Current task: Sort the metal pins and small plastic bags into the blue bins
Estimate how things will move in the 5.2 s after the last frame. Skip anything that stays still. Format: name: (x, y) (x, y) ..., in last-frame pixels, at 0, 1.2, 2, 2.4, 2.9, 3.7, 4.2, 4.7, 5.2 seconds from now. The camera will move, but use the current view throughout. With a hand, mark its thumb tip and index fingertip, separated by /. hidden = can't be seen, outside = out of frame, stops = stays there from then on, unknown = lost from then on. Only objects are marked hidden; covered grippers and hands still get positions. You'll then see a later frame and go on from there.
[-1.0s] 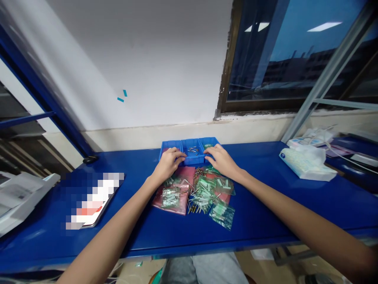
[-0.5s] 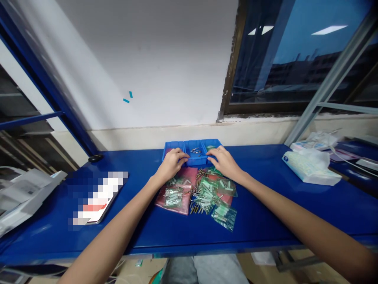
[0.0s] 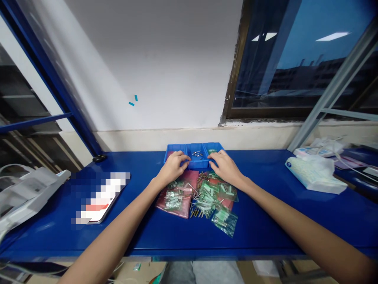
left hand: (188, 161)/(191, 161) (199, 177)/(200, 179) (197, 167)/(198, 170) (198, 166)/(199, 166) (198, 167)/(201, 166) (200, 169)/(199, 169) (200, 164)/(199, 164) (200, 164)/(199, 160) (197, 166)/(198, 166)
right hand: (210, 162)/(207, 160) (204, 173)/(202, 176) (204, 172)/(202, 176) (203, 165)/(204, 169) (202, 167)/(201, 168) (202, 167)/(202, 170) (201, 169)/(200, 172) (202, 169)/(201, 171) (202, 164)/(201, 168)

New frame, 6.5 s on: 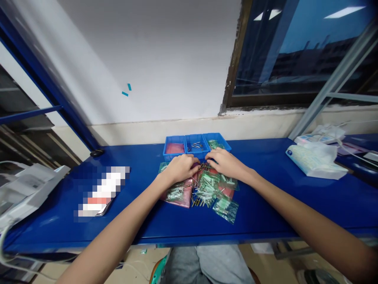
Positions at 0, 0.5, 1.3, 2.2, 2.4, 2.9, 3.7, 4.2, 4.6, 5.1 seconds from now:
left hand: (199, 165)/(200, 164) (201, 167)/(201, 166) (201, 167)/(201, 164) (201, 166)/(201, 166) (201, 166)/(200, 166) (198, 165)/(197, 167) (200, 158)/(201, 158) (197, 153)/(203, 147) stops
right hand: (208, 160)/(205, 163) (207, 162)/(205, 166) (207, 160)/(206, 165) (207, 161)/(207, 165) (207, 161)/(206, 166) (206, 162)/(205, 167) (205, 156)/(205, 160) (202, 158)/(200, 158) (202, 155)/(201, 159) (204, 154)/(204, 155)

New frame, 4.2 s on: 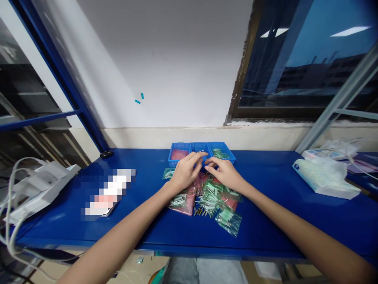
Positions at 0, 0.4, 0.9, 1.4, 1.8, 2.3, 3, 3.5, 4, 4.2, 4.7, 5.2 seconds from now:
small green plastic bag: (168, 173) (168, 173) (168, 173) (168, 173) (169, 174) (172, 175) (178, 176) (202, 163) (206, 159) (208, 155) (206, 160) (205, 159)
metal pin: (206, 160) (206, 161) (207, 160) (205, 164) (202, 151) hidden hidden hidden hidden hidden hidden hidden
left hand: (202, 161)/(207, 155) (203, 161)/(208, 159) (203, 161)/(207, 157) (204, 162)/(205, 160) (193, 155)/(197, 155) (176, 170)/(177, 170) (179, 159)/(178, 160) (199, 159)/(200, 158) (199, 161)/(202, 161) (198, 163)/(201, 159) (199, 166)/(205, 161) (201, 167)/(206, 152)
right hand: (206, 166)/(204, 166) (206, 163)/(205, 166) (208, 162)/(208, 163) (206, 166)/(206, 169) (205, 150)/(206, 153) (208, 167)/(207, 172) (206, 170)/(204, 173) (209, 167)/(203, 161) (212, 159)/(209, 161) (213, 157)/(214, 163) (209, 160)/(209, 165) (210, 159)/(209, 155)

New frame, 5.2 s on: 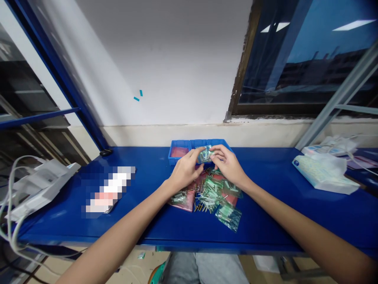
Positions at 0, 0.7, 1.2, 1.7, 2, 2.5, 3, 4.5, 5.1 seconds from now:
small green plastic bag: (205, 155) (202, 155) (206, 155) (208, 149) (217, 140) (220, 148) stops
left hand: (201, 163)/(206, 148) (201, 157)/(199, 147) (203, 162)/(209, 150) (203, 160)/(210, 152) (208, 147)/(218, 140) (209, 142)/(215, 140) (195, 166)/(202, 166) (199, 165)/(198, 167) (200, 166)/(201, 164)
right hand: (210, 155)/(209, 152) (208, 157)/(208, 160) (210, 155)/(208, 159) (214, 152)/(214, 148) (223, 141)/(219, 138) (225, 146)/(221, 145) (207, 167)/(203, 172) (204, 161)/(205, 163) (203, 164)/(205, 170)

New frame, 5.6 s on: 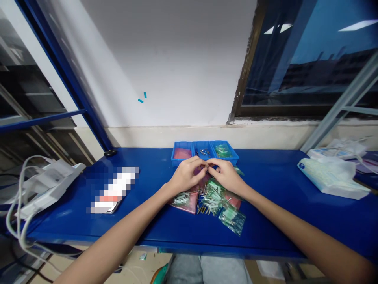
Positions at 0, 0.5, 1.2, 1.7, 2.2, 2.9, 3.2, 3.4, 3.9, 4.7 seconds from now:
metal pin: (207, 164) (207, 164) (206, 161) (206, 162) (206, 162) (206, 162) (206, 162) (206, 162) (203, 150) hidden
left hand: (206, 168)/(208, 167) (202, 166)/(208, 163) (203, 164)/(207, 159) (203, 165)/(208, 160) (204, 163)/(206, 162) (204, 165)/(207, 161) (203, 163)/(208, 161) (205, 163)/(206, 163) (193, 155)/(196, 150) (203, 174)/(208, 171)
right hand: (209, 168)/(203, 167) (205, 168)/(207, 173) (207, 165)/(205, 166) (207, 165)/(207, 169) (208, 163)/(206, 167) (208, 164)/(206, 167) (207, 165)/(205, 166) (207, 166)/(204, 162) (207, 149)/(205, 149) (213, 170)/(212, 175)

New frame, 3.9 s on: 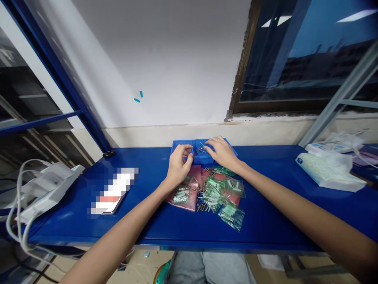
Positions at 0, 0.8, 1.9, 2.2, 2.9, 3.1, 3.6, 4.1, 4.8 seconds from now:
left hand: (192, 153)/(194, 148) (203, 172)/(208, 169) (204, 171)/(205, 172) (203, 172)/(204, 174) (198, 168)/(201, 169) stops
right hand: (206, 147)/(204, 147) (213, 168)/(212, 172) (209, 173)/(207, 174) (210, 174)/(205, 177) (211, 172)/(208, 176) (211, 171)/(208, 175) (211, 169)/(204, 171) (208, 169)/(203, 171) (213, 163)/(205, 165)

